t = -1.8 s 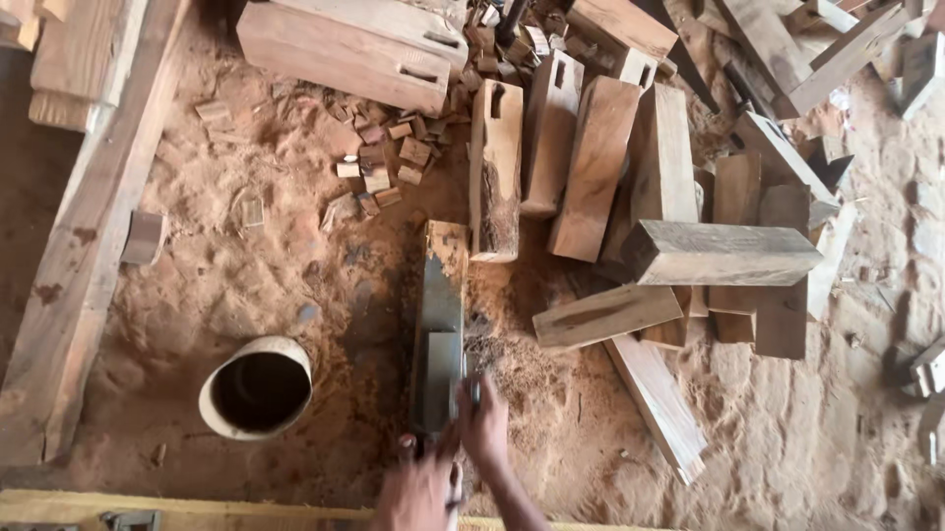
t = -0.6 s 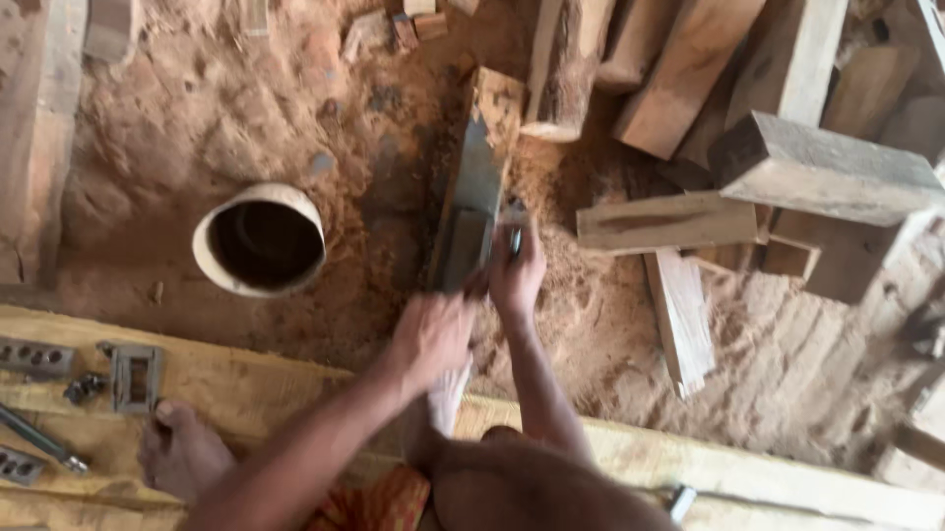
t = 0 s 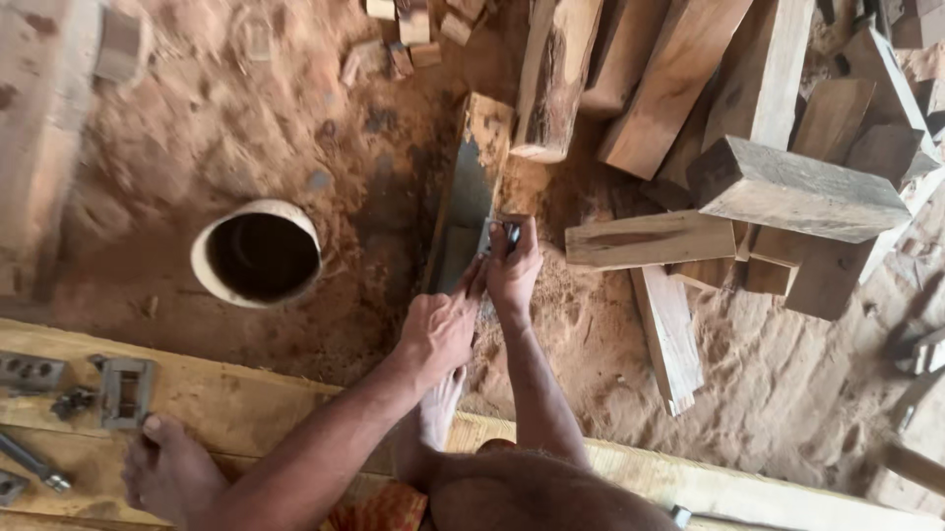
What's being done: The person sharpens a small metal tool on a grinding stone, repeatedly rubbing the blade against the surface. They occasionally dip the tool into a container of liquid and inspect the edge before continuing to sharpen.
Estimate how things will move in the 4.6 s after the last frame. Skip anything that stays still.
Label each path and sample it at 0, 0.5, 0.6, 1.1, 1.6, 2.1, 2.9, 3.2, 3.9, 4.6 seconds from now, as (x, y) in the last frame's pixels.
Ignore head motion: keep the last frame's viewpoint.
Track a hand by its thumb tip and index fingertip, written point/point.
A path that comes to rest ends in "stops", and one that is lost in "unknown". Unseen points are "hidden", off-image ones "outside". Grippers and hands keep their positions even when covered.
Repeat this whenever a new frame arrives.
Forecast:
small metal blade in sharpening holder: (506, 236) (507, 234) (502, 255) (500, 257) (500, 253) (497, 254) (494, 252) (473, 292) (488, 252) (497, 239)
left hand: (477, 347)/(476, 271) (456, 344)/(465, 292) (450, 351)/(480, 304) (469, 351)/(450, 322) (475, 355)/(466, 280) (478, 363)/(464, 280) (480, 354)/(458, 276) (469, 379)/(460, 291) (478, 355)/(462, 322) (463, 348)/(455, 292)
right hand: (496, 213)/(502, 214) (495, 213)/(504, 214) (487, 231)/(495, 233) (494, 229)/(493, 232) (505, 227)/(493, 228) (495, 229)/(494, 227) (485, 233)/(484, 232) (466, 263)/(467, 262) (481, 234)/(484, 223) (494, 223)/(490, 224)

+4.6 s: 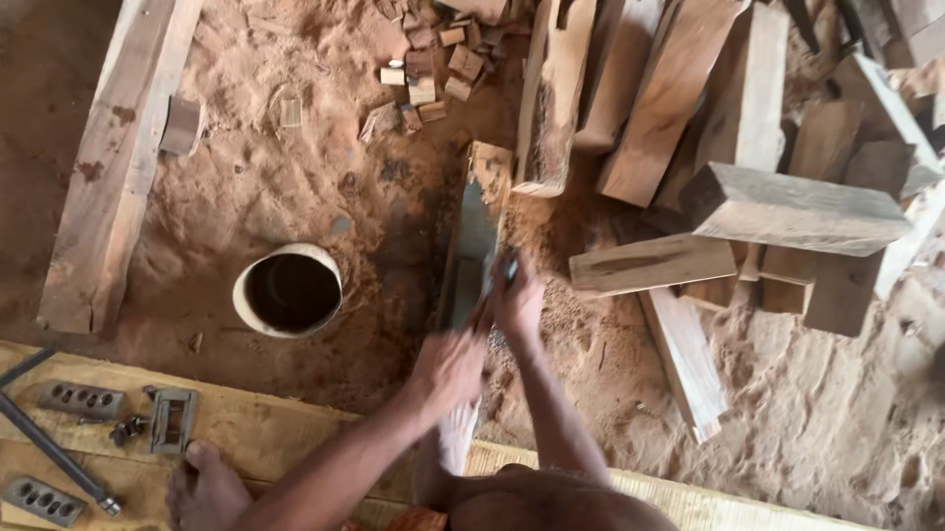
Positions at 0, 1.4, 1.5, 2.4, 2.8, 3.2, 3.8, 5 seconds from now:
small metal blade in sharpening holder: (508, 270) (517, 265) (510, 291) (518, 264) (499, 295) (493, 326) (496, 290) (513, 268)
left hand: (481, 377)/(471, 323) (494, 367)/(485, 328) (485, 395)/(476, 352) (502, 379)/(472, 341) (483, 393)/(472, 337) (480, 384)/(476, 337) (472, 382)/(463, 341) (496, 375)/(477, 322)
right hand: (503, 254)/(499, 256) (507, 257)/(511, 255) (498, 281)/(497, 282) (508, 251)/(505, 253) (490, 285)/(491, 284) (486, 298)/(485, 299) (489, 273)/(492, 276) (502, 255)/(504, 257)

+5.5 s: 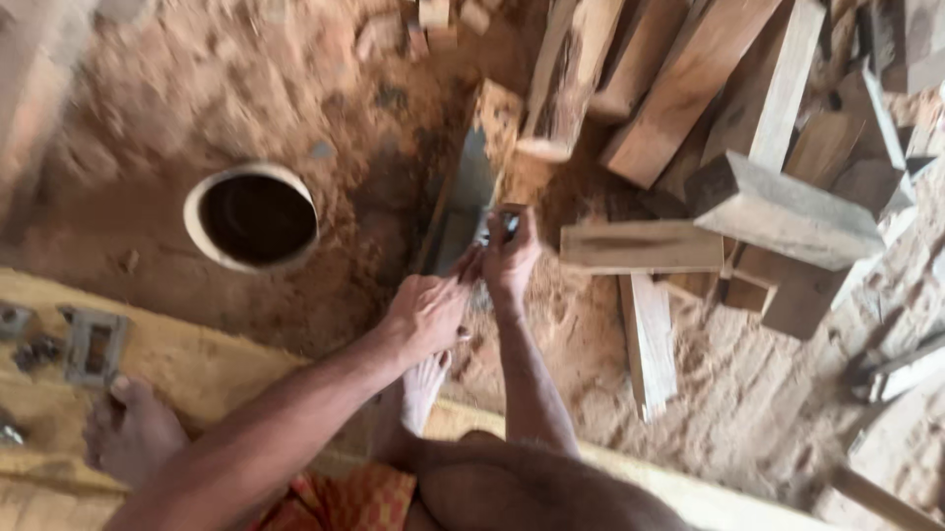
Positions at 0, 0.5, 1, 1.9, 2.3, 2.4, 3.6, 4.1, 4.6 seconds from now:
small metal blade in sharpening holder: (505, 227) (498, 224) (496, 224) (493, 226) (479, 268) (490, 227) (490, 258) (495, 257) (498, 253)
left hand: (467, 338)/(460, 270) (464, 338)/(459, 256) (468, 330)/(465, 260) (447, 326)/(464, 264) (442, 374)/(462, 305) (448, 323)/(466, 260) (457, 350)/(449, 335) (456, 350)/(455, 307) (459, 358)/(456, 290)
right hand: (493, 208)/(498, 212) (488, 207)/(488, 212) (485, 209)/(491, 213) (481, 208)/(484, 215) (466, 253)/(467, 254) (478, 208)/(482, 212) (475, 242)/(482, 237) (489, 231)/(484, 240) (490, 233)/(487, 237)

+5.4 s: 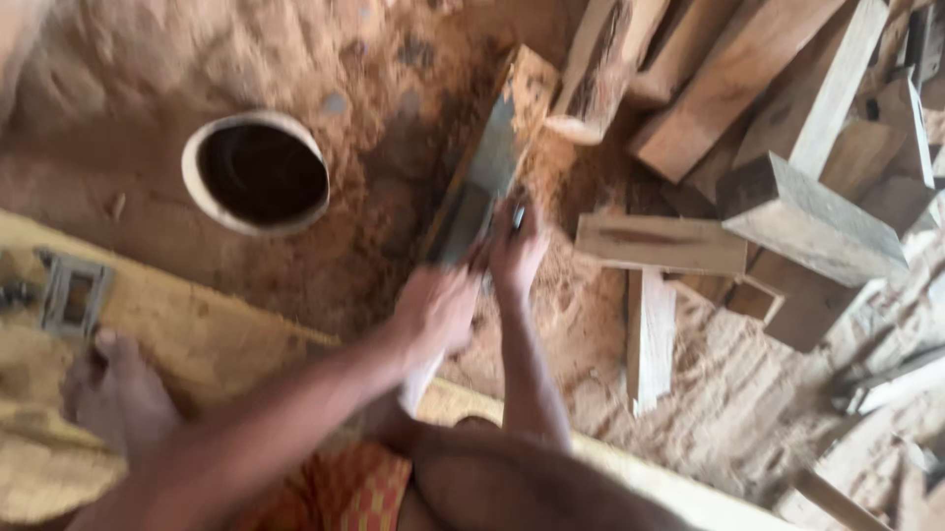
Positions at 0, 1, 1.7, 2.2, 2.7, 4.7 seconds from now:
small metal blade in sharpening holder: (514, 218) (518, 220) (555, 176) (596, 263) (542, 330) (433, 267)
left hand: (464, 333)/(446, 313) (466, 327)/(463, 276) (497, 276)/(489, 218) (485, 70)/(498, 29) (472, 108)/(482, 95) (155, 312)/(155, 241)
right hand: (506, 206)/(507, 205) (513, 202)/(514, 206) (561, 148)/(567, 154) (613, 243)/(598, 220) (586, 319)/(566, 302) (477, 266)/(437, 259)

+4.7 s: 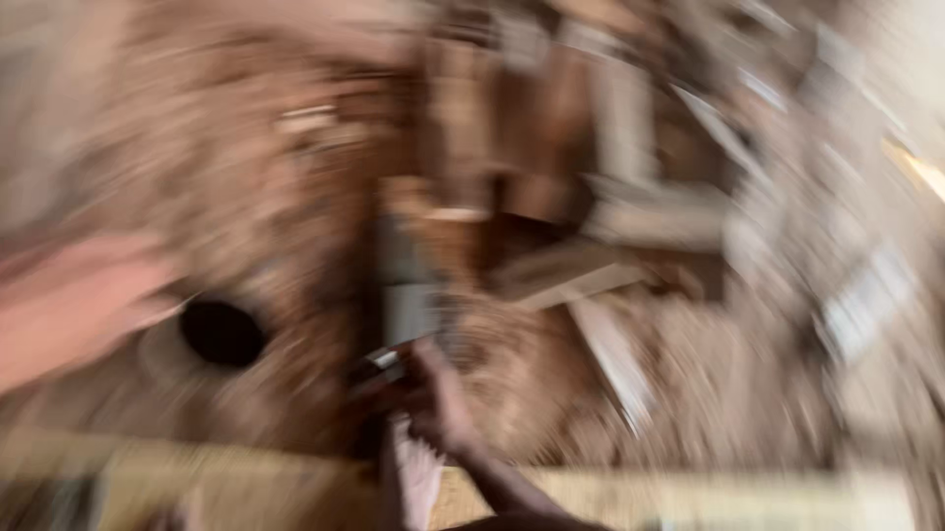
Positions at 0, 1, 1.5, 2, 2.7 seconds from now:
small metal blade in sharpening holder: (390, 366) hidden hidden (245, 323) (430, 316)
left hand: (136, 487)/(126, 426) outside outside/(211, 510) outside outside
right hand: (426, 349)/(392, 359) (273, 317)/(265, 318) (268, 326)/(266, 316) (247, 339)/(222, 312) (431, 333)/(435, 294)

